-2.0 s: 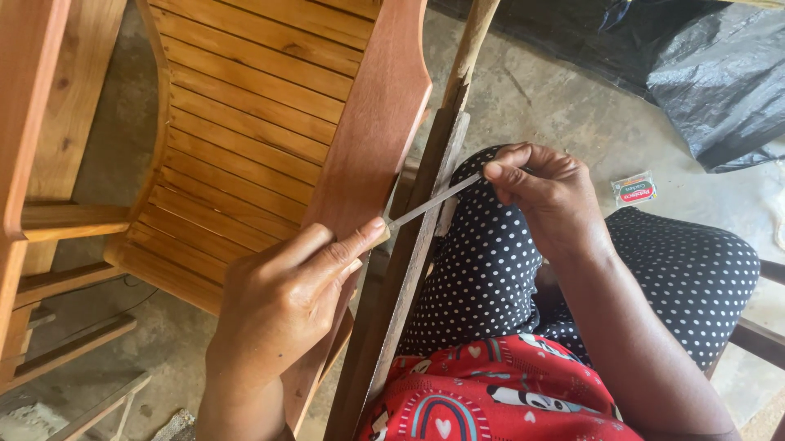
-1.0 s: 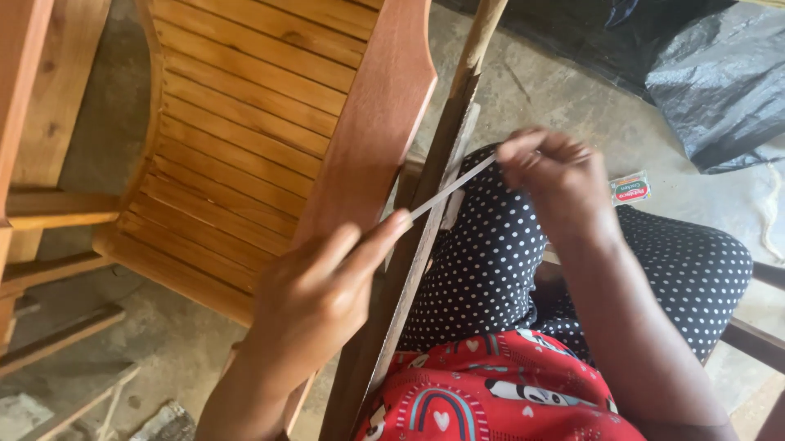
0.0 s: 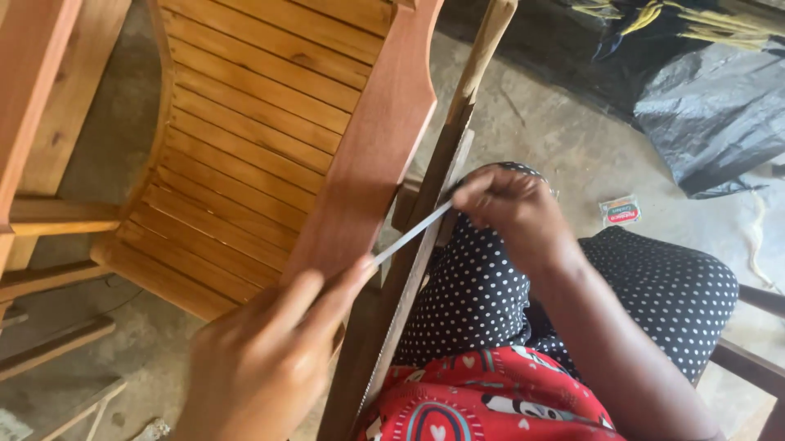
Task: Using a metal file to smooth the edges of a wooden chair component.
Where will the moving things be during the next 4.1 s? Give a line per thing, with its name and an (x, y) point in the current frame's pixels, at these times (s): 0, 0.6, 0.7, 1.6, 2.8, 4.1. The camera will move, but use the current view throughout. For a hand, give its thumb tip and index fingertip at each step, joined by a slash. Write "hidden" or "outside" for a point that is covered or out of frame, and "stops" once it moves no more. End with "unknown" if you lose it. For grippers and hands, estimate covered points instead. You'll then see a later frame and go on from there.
metal file with wooden handle: (394, 247) (428, 211) (428, 209) (390, 230) (419, 208) (402, 228)
left hand: (320, 313)/(365, 255) (358, 270)/(383, 227) (365, 270)/(398, 219) (337, 271)/(362, 236) (367, 253)/(389, 211) (346, 268)/(373, 233)
right hand: (464, 195)/(466, 190) (489, 168)/(489, 170) (492, 170)/(489, 167) (468, 186)/(468, 182) (500, 166)/(505, 166) (480, 181)/(482, 180)

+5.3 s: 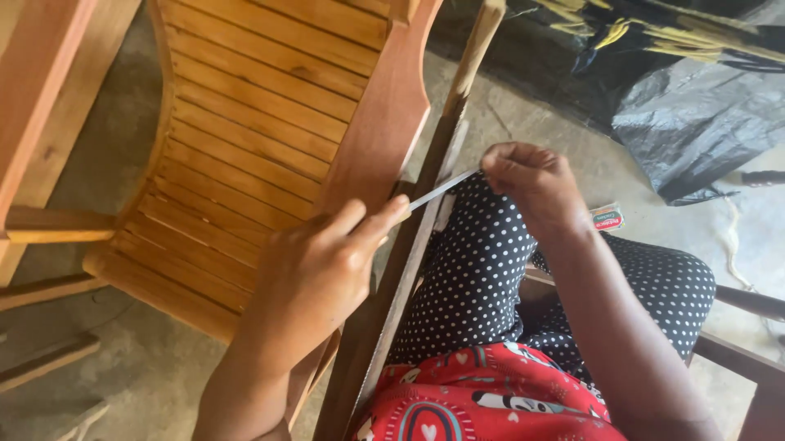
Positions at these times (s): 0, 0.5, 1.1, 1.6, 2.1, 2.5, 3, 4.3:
metal file with wooden handle: (426, 198) (402, 208) (419, 190) (423, 191) (404, 218) (403, 228) (402, 226) (384, 238)
left hand: (369, 236)/(400, 199) (355, 254)/(379, 213) (362, 235)/(388, 199) (375, 232)/(403, 196) (349, 257)/(372, 219) (343, 266)/(369, 222) (342, 261)/(368, 220) (335, 271)/(360, 238)
right hand: (488, 160)/(484, 162) (470, 167)/(466, 166) (477, 155)/(472, 157) (486, 161)/(481, 162) (484, 179)/(480, 181) (477, 199)/(474, 200) (475, 202)/(474, 202) (465, 199)/(464, 197)

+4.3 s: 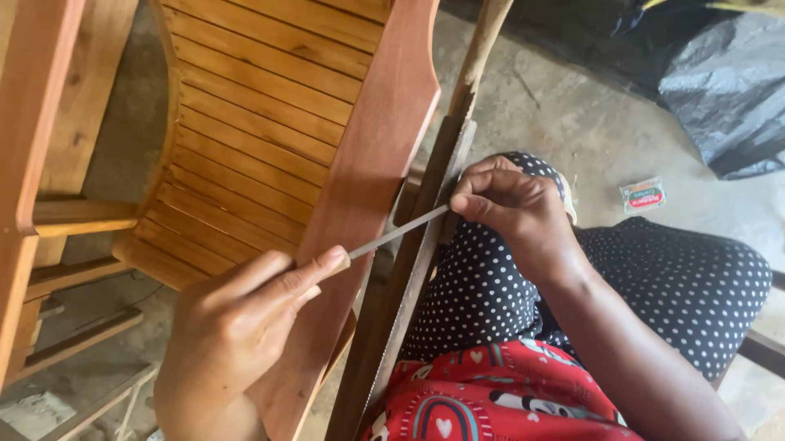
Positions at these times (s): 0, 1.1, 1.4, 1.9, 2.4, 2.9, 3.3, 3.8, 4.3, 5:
metal file with wooden handle: (375, 244) (426, 207) (423, 211) (429, 207) (386, 249) (421, 207) (333, 168) (352, 173) (342, 180) (390, 210)
left hand: (321, 283)/(344, 249) (376, 257)/(397, 216) (358, 256)/(377, 215) (366, 264)/(399, 223) (329, 303)/(361, 251) (364, 261)/(384, 218) (314, 247)/(298, 203) (378, 254)/(372, 235) (375, 251)/(369, 238) (350, 263)/(344, 246)
right hand: (465, 195)/(464, 192) (504, 171)/(503, 164) (501, 174)/(501, 173) (497, 160)/(495, 158) (468, 187)/(467, 179) (508, 151)/(504, 151) (493, 229)/(502, 192) (458, 338)/(445, 302) (450, 350)/(432, 323) (473, 312)/(452, 295)

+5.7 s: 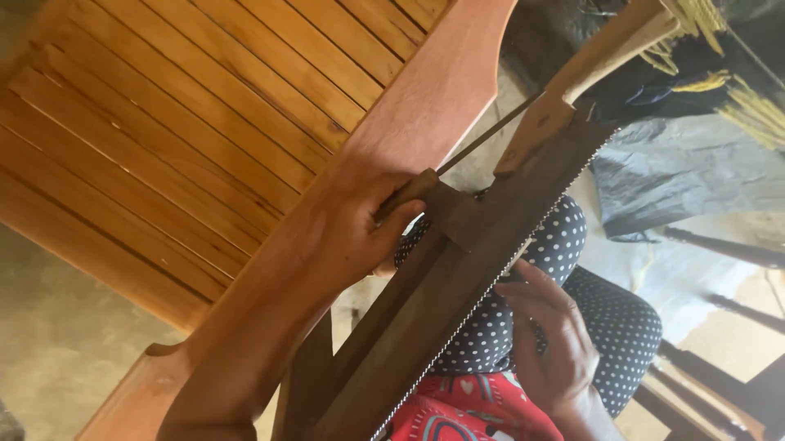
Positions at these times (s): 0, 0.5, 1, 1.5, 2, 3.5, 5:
metal file with wooden handle: (464, 153) (491, 247) (491, 249) (501, 263) (486, 268) (451, 267) (492, 237)
left hand: (419, 203)/(421, 183) (418, 269)/(430, 222) (421, 263)/(438, 221) (412, 304)/(504, 274) (421, 306)/(496, 269) (367, 339)/(478, 280) (410, 317)/(492, 256)
right hand: (523, 311)/(518, 298) (659, 270)/(630, 220) (599, 263)/(592, 250) (578, 236)/(570, 232) (558, 243)/(553, 241) (509, 223)/(510, 221) (539, 208)/(539, 206)

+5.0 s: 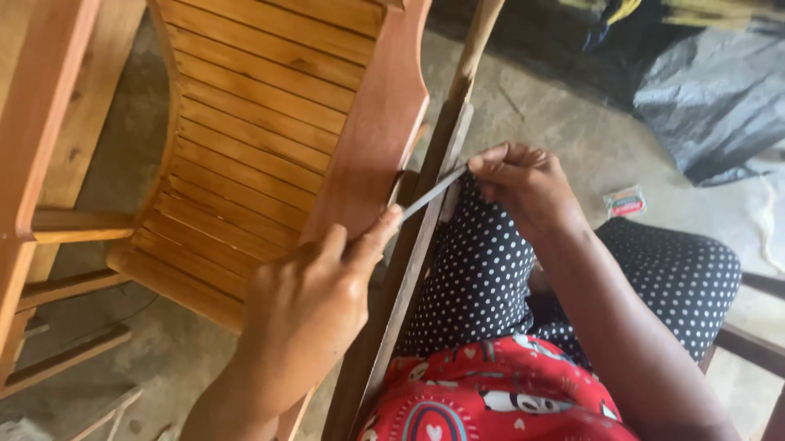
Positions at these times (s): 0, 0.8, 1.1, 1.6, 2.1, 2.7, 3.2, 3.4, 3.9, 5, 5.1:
metal file with wooden handle: (416, 206) (391, 225) (393, 228) (418, 200) (254, 163) (291, 177) (333, 227) (339, 243) (327, 188) (333, 159) (330, 145)
left hand: (342, 276)/(384, 213) (325, 284)/(373, 226) (330, 297)/(374, 223) (353, 265)/(391, 207) (276, 211)/(266, 208) (307, 217)/(296, 222) (346, 261)/(342, 254) (354, 271)/(349, 263) (323, 226)/(314, 231) (318, 194)/(308, 194) (311, 188)/(305, 188)
right hand: (472, 173)/(473, 172) (455, 189)/(457, 189) (457, 191)/(455, 190) (471, 174)/(468, 174) (647, 218)/(629, 224) (588, 251)/(580, 247) (595, 244)/(586, 240) (593, 245)/(585, 240) (594, 244)/(585, 239) (562, 243)/(557, 239) (558, 241)/(557, 236)

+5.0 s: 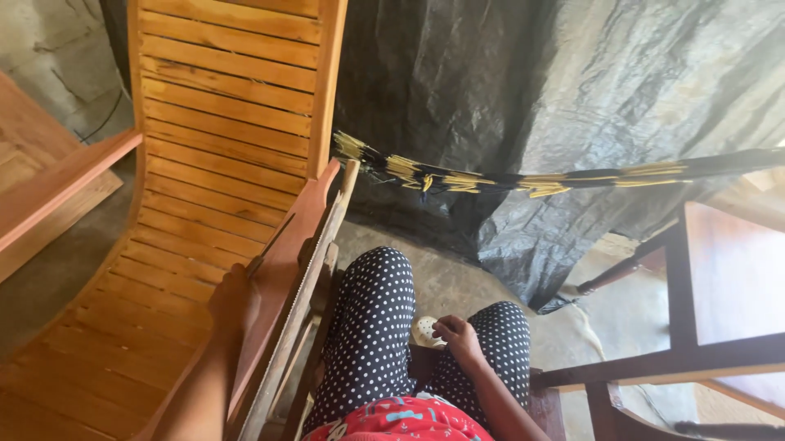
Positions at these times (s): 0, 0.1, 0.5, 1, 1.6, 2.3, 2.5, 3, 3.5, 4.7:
metal file with wooden handle: (266, 250) (266, 240) (259, 249) (257, 226) (279, 245) (277, 254) (250, 250) (223, 277) (220, 301) (258, 262)
left hand: (249, 274)/(241, 275) (245, 269)/(240, 271) (240, 273)/(235, 278) (274, 277)/(268, 279) (263, 268)/(253, 273) (260, 279)/(251, 279) (246, 276)/(233, 277) (233, 297)/(220, 307) (222, 315)/(223, 320) (238, 282)/(243, 292)
right hand: (437, 323)/(436, 324) (434, 321)/(435, 320) (454, 323)/(456, 318) (500, 359)/(507, 353) (509, 360)/(518, 350) (532, 383)/(539, 373) (535, 412)/(549, 405) unknown

